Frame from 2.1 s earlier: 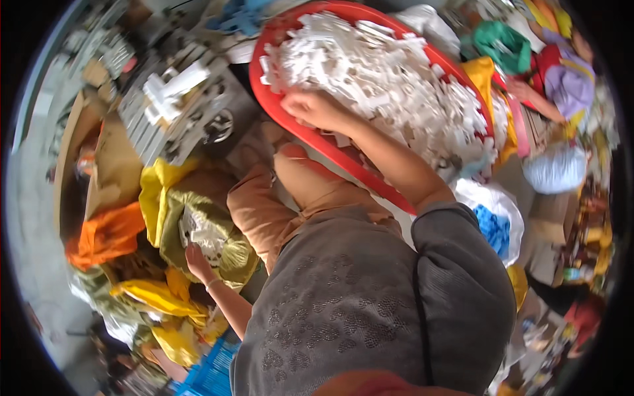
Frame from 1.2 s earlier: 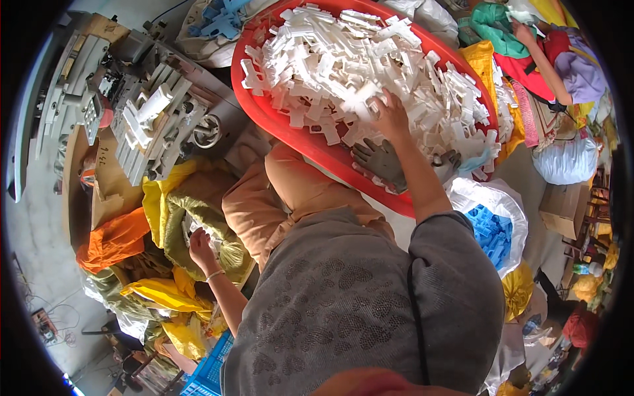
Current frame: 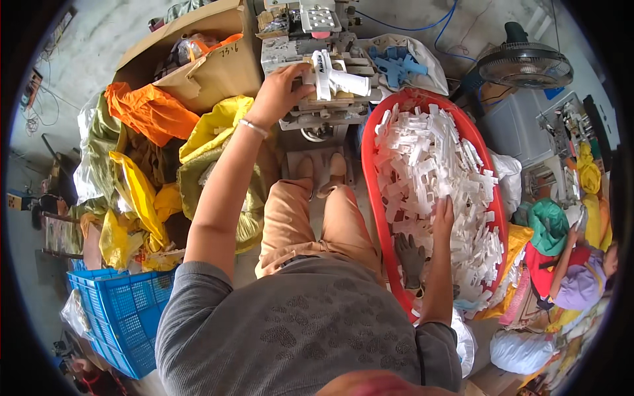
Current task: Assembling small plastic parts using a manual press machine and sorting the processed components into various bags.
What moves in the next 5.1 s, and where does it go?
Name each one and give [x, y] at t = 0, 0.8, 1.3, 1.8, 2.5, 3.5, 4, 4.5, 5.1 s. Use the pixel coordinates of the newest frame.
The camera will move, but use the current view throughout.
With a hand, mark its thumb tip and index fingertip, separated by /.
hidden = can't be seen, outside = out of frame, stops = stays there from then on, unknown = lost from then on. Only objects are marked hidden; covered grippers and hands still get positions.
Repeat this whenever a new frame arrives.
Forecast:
white plastic toy gun shell: [333, 78] [229, 137] hidden hidden hidden hidden hidden hidden hidden
white plastic toy gun shell: [445, 184] [330, 78] [334, 79] [334, 79] [334, 79] [224, 150] hidden hidden hidden
white plastic toy gun shell: hidden hidden hidden hidden [416, 204] [329, 77] [337, 80] stops
left hand: [308, 86]/[306, 68] [219, 159]/[210, 147] [213, 185]/[207, 177] [236, 192]/[238, 187] [276, 98]/[275, 88] [213, 171]/[207, 163] [206, 184]/[202, 177] [238, 181]/[238, 177] [235, 188]/[236, 183]
right hand: [440, 200]/[443, 192] [360, 91]/[346, 72] [394, 213]/[395, 208] [432, 214]/[434, 204] [421, 220]/[427, 208] [355, 87]/[346, 70] [402, 213]/[403, 209] [438, 229]/[436, 220] [422, 220]/[421, 210]

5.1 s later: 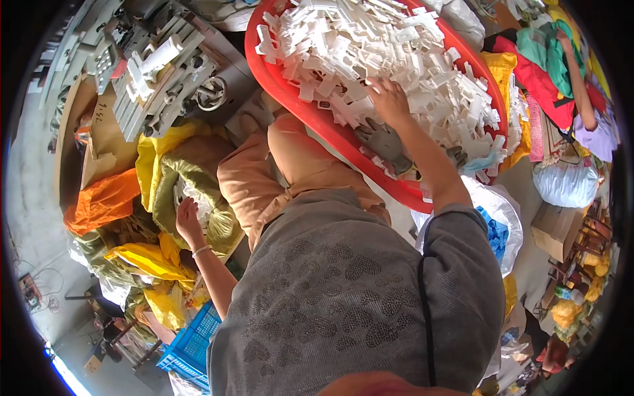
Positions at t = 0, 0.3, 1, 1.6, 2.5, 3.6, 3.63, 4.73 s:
white plastic toy gun shell: [150, 66] [150, 66] [146, 71] [104, 124] hidden hidden hidden hidden
white plastic toy gun shell: hidden hidden [283, 25] [146, 34] [145, 79] [145, 79] [145, 79] [141, 192]
white plastic toy gun shell: hidden hidden hidden hidden hidden [374, 80] [371, 77] [192, 46]
left hand: [189, 203]/[188, 197] [175, 194]/[171, 189] [146, 93]/[133, 85] [127, 146]/[111, 150] [198, 232]/[190, 232] [144, 168]/[140, 163] [139, 162]/[134, 156] [152, 211]/[148, 209]
right hand: [376, 99]/[369, 90] [366, 110]/[359, 104] [315, 46]/[304, 32] [189, 26]/[182, 10] [264, 83]/[254, 76] [385, 71]/[372, 68] [382, 67]/[372, 63] [192, 49]/[175, 48]

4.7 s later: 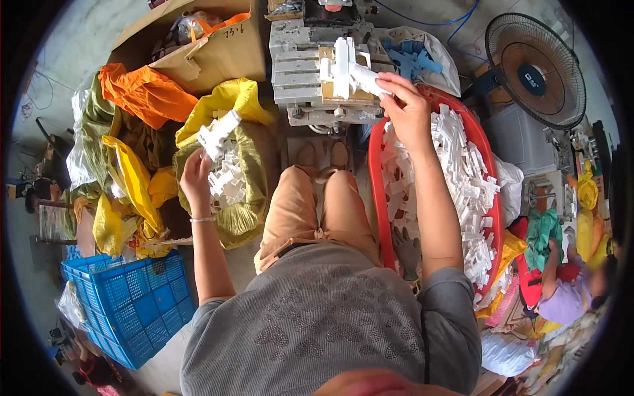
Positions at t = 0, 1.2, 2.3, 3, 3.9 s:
white plastic toy gun shell: [352, 72] [310, 59] [340, 71] [220, 125] hidden
white plastic toy gun shell: hidden hidden [426, 184] [350, 72] [311, 55]
left hand: [206, 157]/[202, 150] [220, 177]/[222, 173] [318, 81]/[317, 63] [206, 153]/[201, 145] [234, 179]/[235, 171]
right hand: [385, 97]/[378, 82] [420, 208]/[426, 204] [435, 208]/[439, 196] [378, 87]/[372, 74] [409, 205]/[417, 198]

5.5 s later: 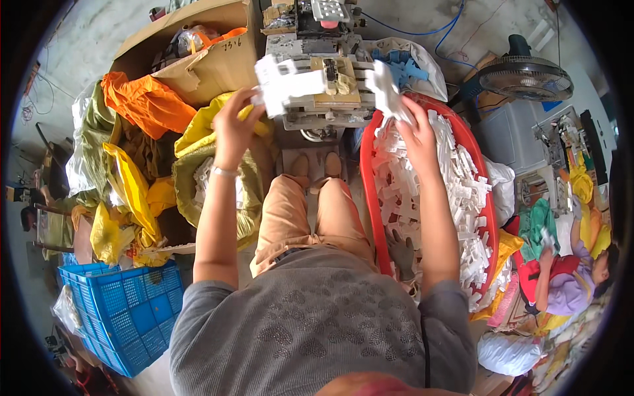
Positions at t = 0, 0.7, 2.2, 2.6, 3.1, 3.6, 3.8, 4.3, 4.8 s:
white plastic toy gun shell: [387, 93] [339, 84] [339, 84] [339, 84] [298, 69] hidden hidden hidden hidden
white plastic toy gun shell: hidden hidden hidden [423, 202] [396, 98] [339, 82] [330, 79] stops
left hand: [264, 106]/[256, 93] [207, 193]/[205, 187] [240, 165]/[240, 159] [293, 92]/[293, 80] [276, 94]/[269, 79] [216, 186]/[213, 178] [223, 188]/[224, 183] [232, 191]/[233, 186] [239, 191]/[240, 183]
right hand: [399, 123]/[403, 101] [384, 177]/[385, 171] [431, 225]/[437, 215] [435, 217]/[436, 204] [416, 128]/[416, 112] [365, 92]/[359, 78] [379, 119]/[381, 110] [437, 230]/[447, 227] [427, 233]/[434, 224]

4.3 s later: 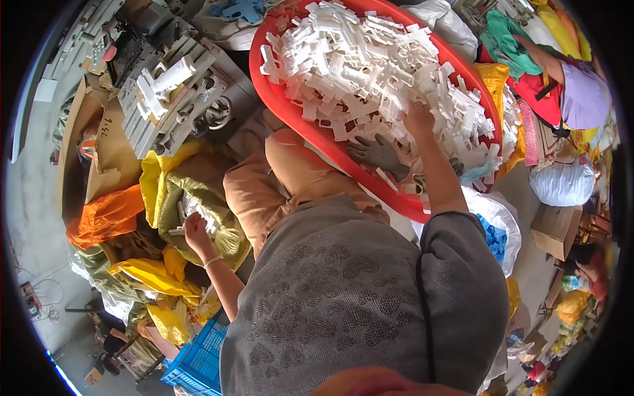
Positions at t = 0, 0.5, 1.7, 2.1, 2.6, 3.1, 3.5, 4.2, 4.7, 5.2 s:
white plastic toy gun shell: [161, 87] [161, 87] [167, 77] [150, 105] [133, 148] hidden hidden hidden hidden hidden
white plastic toy gun shell: hidden hidden [298, 29] [194, 28] [170, 69] [160, 86] stops
left hand: [200, 219]/[197, 215] [202, 216]/[197, 209] [153, 107]/[144, 100] [146, 127]/[122, 113] [142, 170]/[119, 165] [184, 230]/[172, 230] [191, 228]/[188, 225] [201, 213]/[199, 206] [202, 207]/[199, 200] [171, 196]/[167, 191]
right hand: [404, 107]/[412, 97] [398, 114]/[400, 101] [345, 39]/[337, 27] [238, 24]/[231, 14] [207, 47]/[199, 41] [217, 69]/[212, 59] [381, 91]/[383, 77] [411, 88]/[417, 83] [361, 145]/[374, 124] [374, 136]/[386, 125]

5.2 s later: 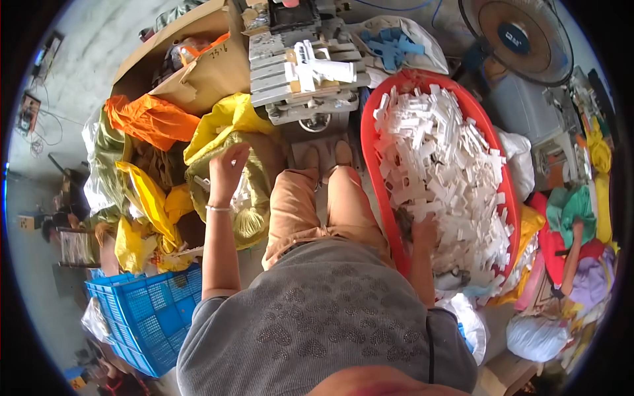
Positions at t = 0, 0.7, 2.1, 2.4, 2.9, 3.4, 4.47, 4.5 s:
white plastic toy gun shell: hidden [448, 185] [314, 69] stops
left hand: [246, 152]/[245, 146] [298, 79]/[291, 59] [222, 205]/[215, 200] [227, 205]/[226, 201] [237, 197]/[239, 195] [259, 199]/[258, 196] [299, 84]/[290, 59] [299, 83]/[290, 59]
right hand: [418, 219]/[431, 216] [447, 203]/[458, 195] [417, 126]/[416, 118] [461, 188]/[462, 186] [426, 188]/[425, 184] [437, 184]/[435, 174] [475, 166]/[476, 151] [474, 165]/[475, 150]

